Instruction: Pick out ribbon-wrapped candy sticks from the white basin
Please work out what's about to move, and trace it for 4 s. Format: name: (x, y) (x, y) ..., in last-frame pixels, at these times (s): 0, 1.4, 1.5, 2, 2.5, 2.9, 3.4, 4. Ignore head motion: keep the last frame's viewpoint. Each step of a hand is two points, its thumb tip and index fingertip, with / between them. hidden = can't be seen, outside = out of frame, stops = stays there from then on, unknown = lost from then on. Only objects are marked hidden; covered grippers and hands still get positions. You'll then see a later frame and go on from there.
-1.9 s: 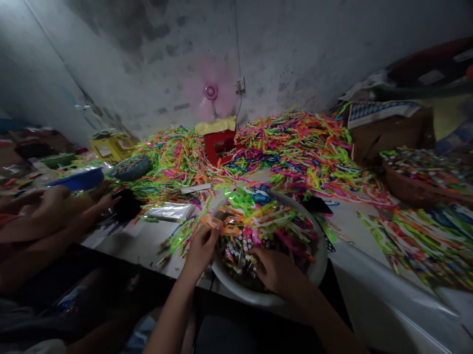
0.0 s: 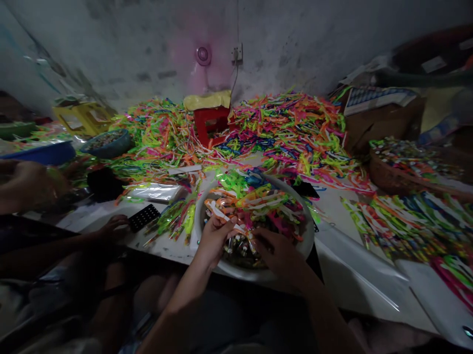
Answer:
white and orange ribbon candy sticks: (229, 220) (177, 209) (178, 209) hidden hidden hidden hidden hidden
left hand: (238, 218)/(234, 210) (179, 214)/(174, 202) (180, 215)/(175, 202) (213, 208)/(218, 196) (223, 208)/(226, 198) (225, 208)/(229, 200) stops
right hand: (254, 241)/(250, 239) (247, 240)/(244, 240) (247, 240)/(243, 241) (236, 253)/(230, 247) (229, 254)/(229, 247) (248, 245)/(253, 244) (247, 247)/(254, 252) (243, 248)/(253, 250)

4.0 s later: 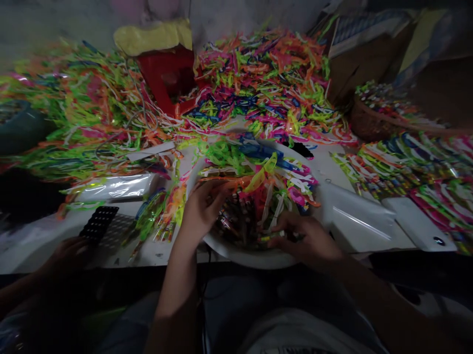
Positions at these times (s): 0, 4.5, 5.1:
yellow-green ribbon candy stick: (273, 237) (281, 215) (297, 223)
left hand: (229, 191)/(231, 183) (253, 233)/(253, 225) (256, 224)/(245, 206)
right hand: (266, 240)/(276, 236) (277, 221)/(276, 216) (289, 225)/(285, 212)

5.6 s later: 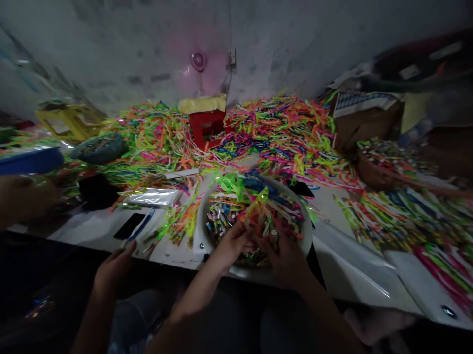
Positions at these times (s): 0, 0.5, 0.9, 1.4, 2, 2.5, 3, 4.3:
white and orange ribbon candy sticks: (240, 229) (236, 223) (241, 226) (240, 228) (241, 229) (224, 232) (218, 244) (185, 208)
right hand: (264, 239)/(270, 223) (263, 244)/(261, 239) (261, 248)/(257, 240) (261, 246)/(259, 243) (257, 245)/(257, 252) (243, 247)/(246, 257) (237, 262)/(231, 266) (235, 249)/(226, 239)

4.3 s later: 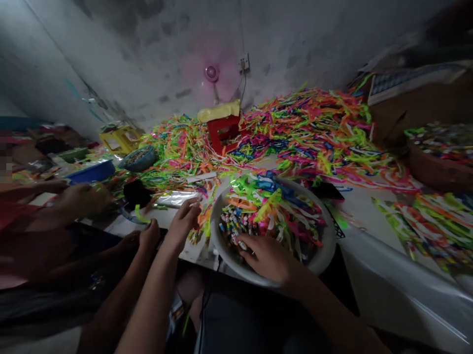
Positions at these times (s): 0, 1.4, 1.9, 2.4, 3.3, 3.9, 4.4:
white and orange ribbon candy sticks: hidden (233, 203) (224, 208) (243, 224) (241, 228) stops
left hand: (201, 205)/(203, 201) (234, 208)/(238, 197) (204, 205)/(210, 200) (203, 220)/(208, 220) (251, 233)/(254, 226) (246, 229)/(250, 224) (247, 229)/(249, 224)
right hand: (244, 252)/(235, 240) (245, 248)/(237, 235) (249, 235)/(246, 231) (266, 247)/(261, 238) (261, 247)/(260, 251) (260, 252)/(255, 256) (262, 246)/(262, 244)

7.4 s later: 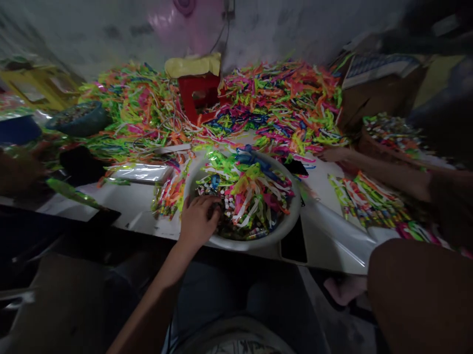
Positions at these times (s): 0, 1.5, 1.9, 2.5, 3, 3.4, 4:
white and orange ribbon candy sticks: hidden hidden hidden (243, 214) (218, 199) (202, 206) (212, 198)
left hand: (218, 207)/(224, 201) (218, 207)/(223, 202) (218, 207)/(224, 201) (247, 211)/(238, 210) (215, 203)/(216, 200) (199, 185)/(204, 187) (215, 193)/(214, 181)

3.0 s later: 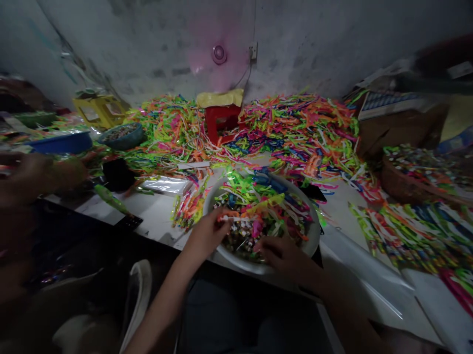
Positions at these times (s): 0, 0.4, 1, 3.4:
white and orange ribbon candy sticks: (236, 217) (222, 222) (230, 216) hidden
left hand: (233, 221)/(234, 218) (220, 202)/(224, 204) (235, 210)/(233, 199) (141, 315)/(146, 322)
right hand: (261, 247)/(257, 252) (246, 243)/(240, 242) (256, 238)/(253, 231) (222, 253)/(228, 260)

